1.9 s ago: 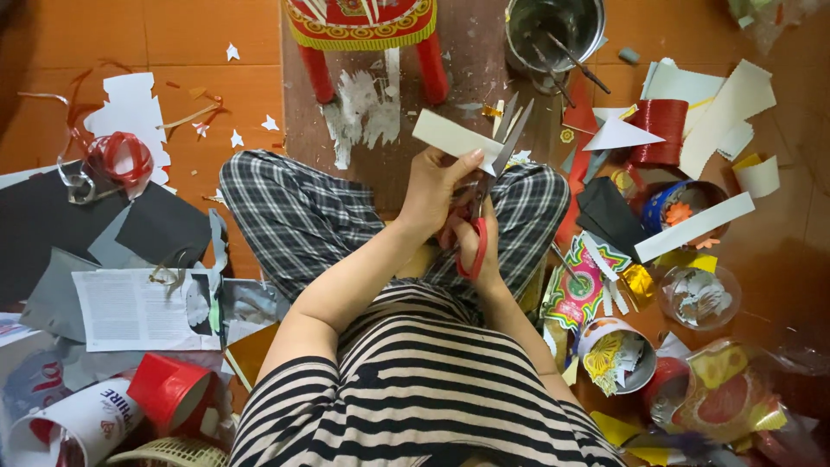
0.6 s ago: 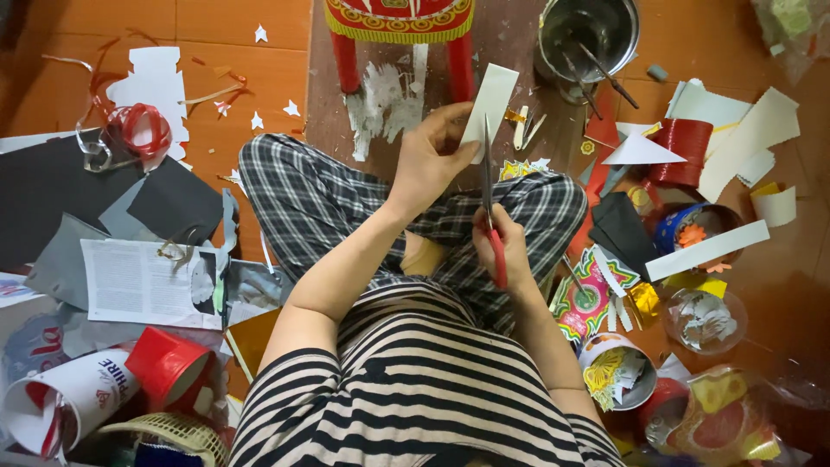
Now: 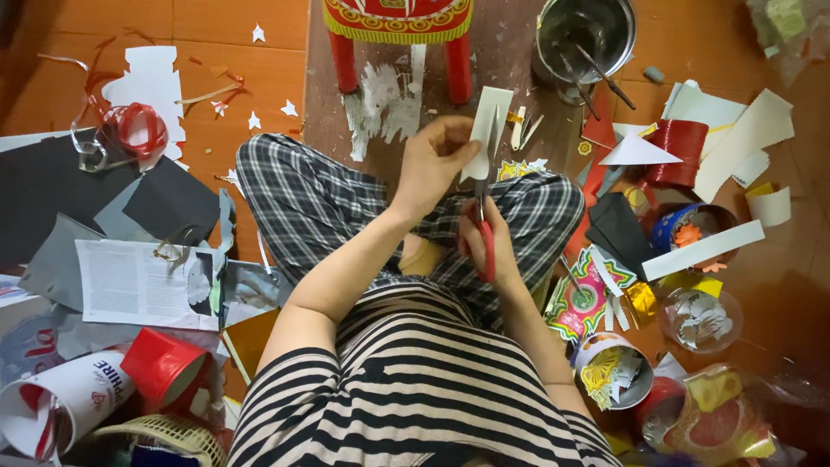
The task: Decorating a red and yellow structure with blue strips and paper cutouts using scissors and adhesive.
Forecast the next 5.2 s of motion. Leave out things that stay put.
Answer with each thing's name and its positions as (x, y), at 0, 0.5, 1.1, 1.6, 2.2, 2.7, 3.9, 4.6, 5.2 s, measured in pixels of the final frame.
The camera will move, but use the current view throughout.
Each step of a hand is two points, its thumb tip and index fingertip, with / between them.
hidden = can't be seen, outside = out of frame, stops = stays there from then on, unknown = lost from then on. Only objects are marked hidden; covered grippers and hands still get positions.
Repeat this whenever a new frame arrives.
red-handled scissors: (482, 201) (481, 199) (479, 203) (479, 198) (480, 196) (480, 199) (288, 161) (266, 137) (267, 161)
white paper strip cutout: (486, 134) (484, 136) (481, 146) (470, 147) (466, 164) (472, 169) (210, 178) (184, 148) (210, 139)
left hand: (479, 144)/(476, 124) (481, 152)/(477, 129) (481, 127)/(474, 130) (476, 122)/(476, 127) (473, 145)/(474, 148) (473, 145)/(469, 144) (211, 150)/(205, 142) (187, 132)/(182, 120) (209, 123)/(199, 118)
right hand: (463, 222)/(462, 214) (463, 220)/(462, 209) (458, 216)/(457, 204) (460, 223)/(457, 213) (463, 224)/(460, 214) (459, 216)/(457, 206) (310, 188)/(300, 180) (281, 160)/(272, 150) (271, 184)/(271, 183)

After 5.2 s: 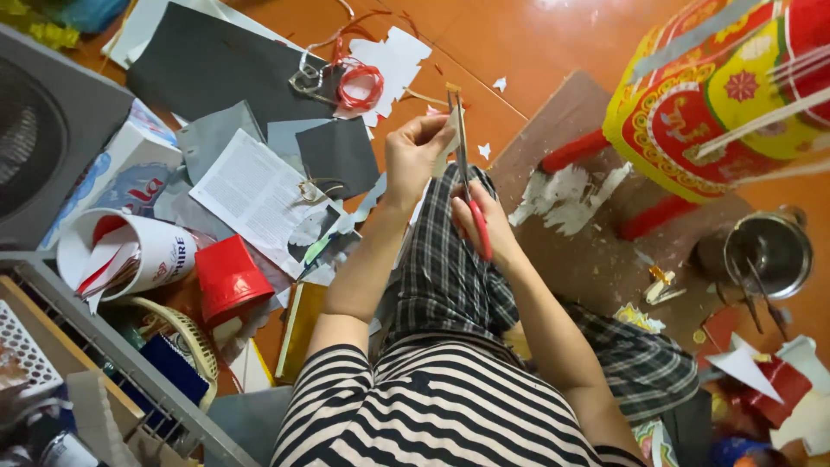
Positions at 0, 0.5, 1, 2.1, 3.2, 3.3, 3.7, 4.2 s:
red-handled scissors: (466, 182) (481, 204) (489, 206) (482, 197) stops
white paper strip cutout: (446, 140) (469, 168) (474, 173) (472, 167) (471, 170) (472, 170) (473, 162) (475, 164)
left hand: (458, 130)/(452, 120) (479, 161)/(471, 150) (482, 171)/(474, 156) (479, 160)/(468, 150) (479, 167)/(474, 152) stops
right hand: (456, 201)/(452, 199) (469, 234)/(467, 223) (476, 235)/(469, 215) (469, 224)/(467, 212) (475, 228)/(471, 217) (476, 228)/(472, 218) (470, 227)/(466, 208) (469, 223)/(469, 216)

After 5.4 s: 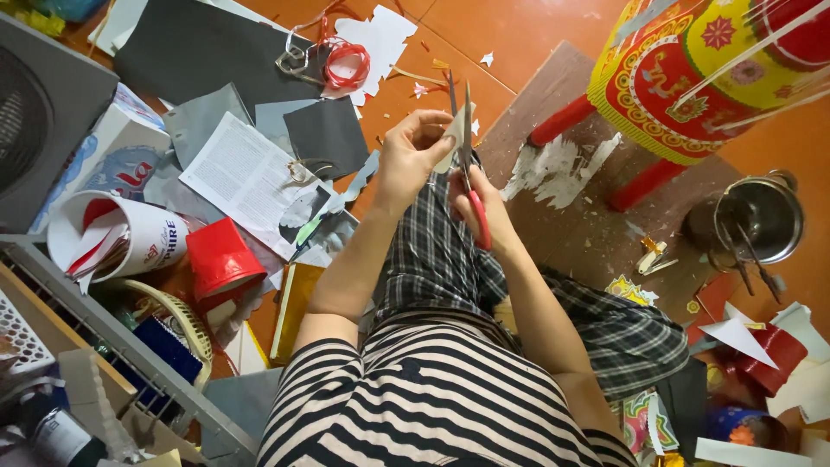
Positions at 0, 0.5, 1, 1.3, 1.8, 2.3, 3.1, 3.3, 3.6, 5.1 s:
white paper strip cutout: (455, 136) (457, 130) (458, 135) (459, 138) (455, 136) (445, 111) (453, 117) (454, 118) (457, 118) (456, 110)
left hand: (458, 141)/(454, 118) (463, 138)/(452, 120) (457, 143)/(445, 120) (458, 145)/(446, 118) (447, 150)/(439, 133) (437, 136)/(434, 135) (443, 138)/(438, 138) (445, 141)/(441, 141) stops

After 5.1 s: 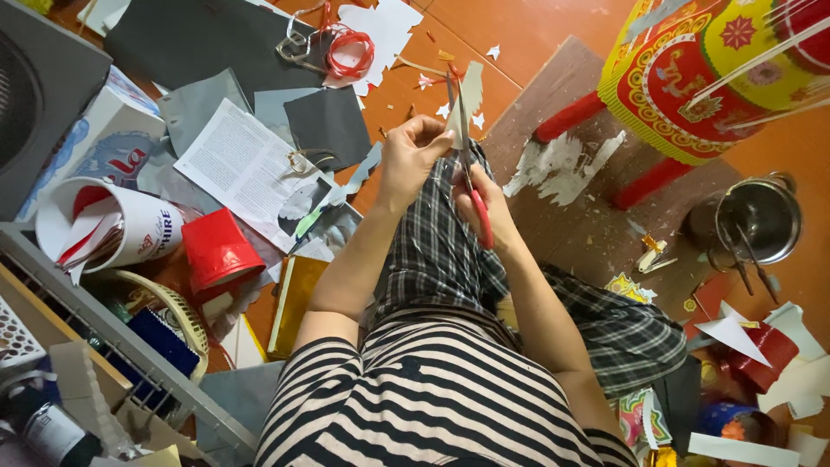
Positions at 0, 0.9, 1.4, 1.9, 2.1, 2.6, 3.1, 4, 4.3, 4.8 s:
red-handled scissors: (467, 166) (462, 166) (464, 165) (461, 167) (464, 162) (463, 163) (460, 162) (557, 124) (521, 138) (483, 174)
white paper strip cutout: (464, 104) (454, 96) (464, 103) (452, 97) (452, 99) (457, 100) (454, 102) (520, 125) (487, 155) (446, 107)
left hand: (456, 135)/(452, 133) (453, 127)/(448, 126) (461, 134)/(455, 134) (451, 133)/(446, 130) (459, 133)/(454, 132) (459, 136)/(455, 133) (454, 135)/(446, 135) (429, 140)/(419, 118) (465, 156)/(465, 133) (433, 105)/(428, 111)
right hand: (458, 200)/(450, 186) (447, 194)/(443, 179) (453, 192)/(449, 183) (449, 194)/(445, 178) (450, 187)/(447, 175) (452, 193)/(446, 177) (450, 189)/(447, 177) (519, 150)/(537, 127) (491, 175)/(504, 145) (465, 197)/(463, 185)

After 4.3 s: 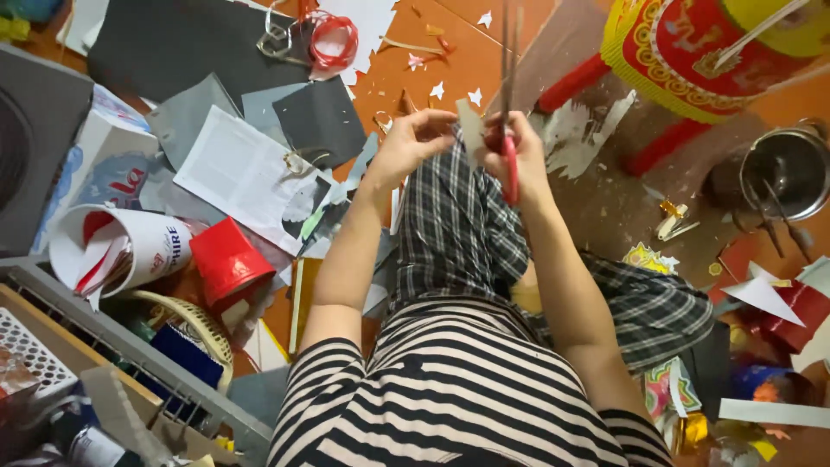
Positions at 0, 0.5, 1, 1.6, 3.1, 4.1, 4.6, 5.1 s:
red-handled scissors: (506, 110) (470, 152) (451, 144) (459, 147) (452, 147) (689, 295) (679, 327) (661, 321)
white paper strip cutout: (472, 132) (423, 87) (442, 105) (445, 108) (455, 124) (391, 66) (435, 182) (513, 199)
left hand: (450, 135)/(448, 111) (408, 86)/(404, 93) (429, 105)/(423, 110) (434, 102)/(428, 102) (435, 106)/(428, 103) (382, 76)/(381, 65) (420, 151)/(417, 150) (510, 170)/(511, 166)
right hand: (479, 152)/(488, 119) (454, 178)/(451, 166) (439, 167)/(440, 156) (449, 178)/(445, 166) (442, 171)/(443, 164) (680, 304)/(678, 297) (668, 342)/(679, 331) (645, 344)/(657, 328)

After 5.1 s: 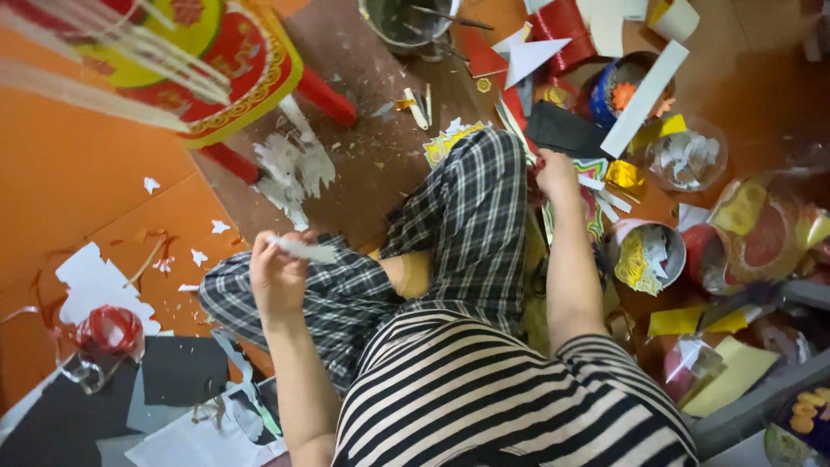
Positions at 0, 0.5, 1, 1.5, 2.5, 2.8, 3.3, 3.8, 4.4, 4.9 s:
white paper strip cutout: (303, 249) (323, 230) (317, 249) (316, 243) (335, 230) (326, 235) (302, 226) (238, 149) outside outside
left hand: (271, 243)/(271, 238) (300, 222)/(294, 220) (308, 244)/(300, 238) (301, 232)/(302, 226) (352, 237)/(337, 226) (313, 251)/(307, 248) (241, 244)/(210, 228) (233, 164)/(209, 152) outside outside
right hand: (536, 169)/(530, 149) (379, 385)/(385, 366) (318, 249)/(316, 245) (321, 237)/(315, 235) (341, 237)/(327, 217) (333, 213)/(328, 210) (316, 212)/(311, 209) (255, 174)/(260, 152) outside outside

